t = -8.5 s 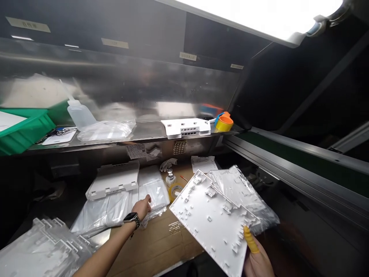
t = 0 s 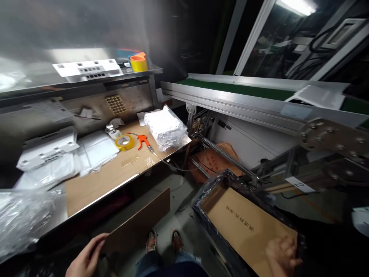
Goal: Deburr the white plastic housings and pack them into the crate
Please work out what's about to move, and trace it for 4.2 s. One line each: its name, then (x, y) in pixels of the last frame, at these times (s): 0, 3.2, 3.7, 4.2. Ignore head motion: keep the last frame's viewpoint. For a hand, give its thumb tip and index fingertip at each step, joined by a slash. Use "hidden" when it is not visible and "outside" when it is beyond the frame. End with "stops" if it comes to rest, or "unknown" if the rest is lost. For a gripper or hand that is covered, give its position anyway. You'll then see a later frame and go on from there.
brown cardboard sheet: (138, 223) hidden outside outside
left hand: (103, 244)/(106, 236) outside/(90, 275) unknown

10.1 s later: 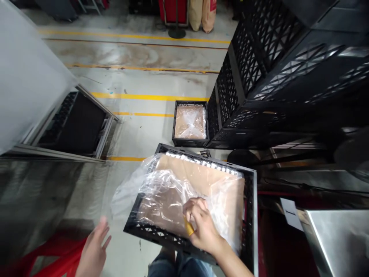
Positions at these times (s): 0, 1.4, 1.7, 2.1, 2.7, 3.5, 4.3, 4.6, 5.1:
large clear plastic crate liner: (176, 196) (195, 202) (194, 203) (196, 203) (194, 201) (194, 200) (194, 200) stops
right hand: (188, 224)/(186, 223) (207, 187)/(210, 181) (206, 205)/(208, 207) (211, 181)/(208, 181) (211, 186)/(213, 191) (214, 190)/(217, 194) (216, 202)/(211, 199) (213, 195)/(208, 193) (205, 186)/(203, 185)

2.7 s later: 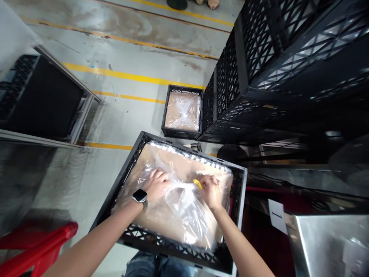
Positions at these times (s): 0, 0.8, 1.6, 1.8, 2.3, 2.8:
left hand: (172, 187)/(170, 188) (201, 186)/(198, 184) (194, 190)/(193, 189) (194, 192)/(190, 195) (192, 183)/(191, 182) (182, 192)/(190, 192)
right hand: (198, 183)/(200, 188) (201, 187)/(204, 191) (201, 200)/(197, 197) (199, 192)/(194, 191) (191, 182)/(190, 181) (198, 181)/(197, 180)

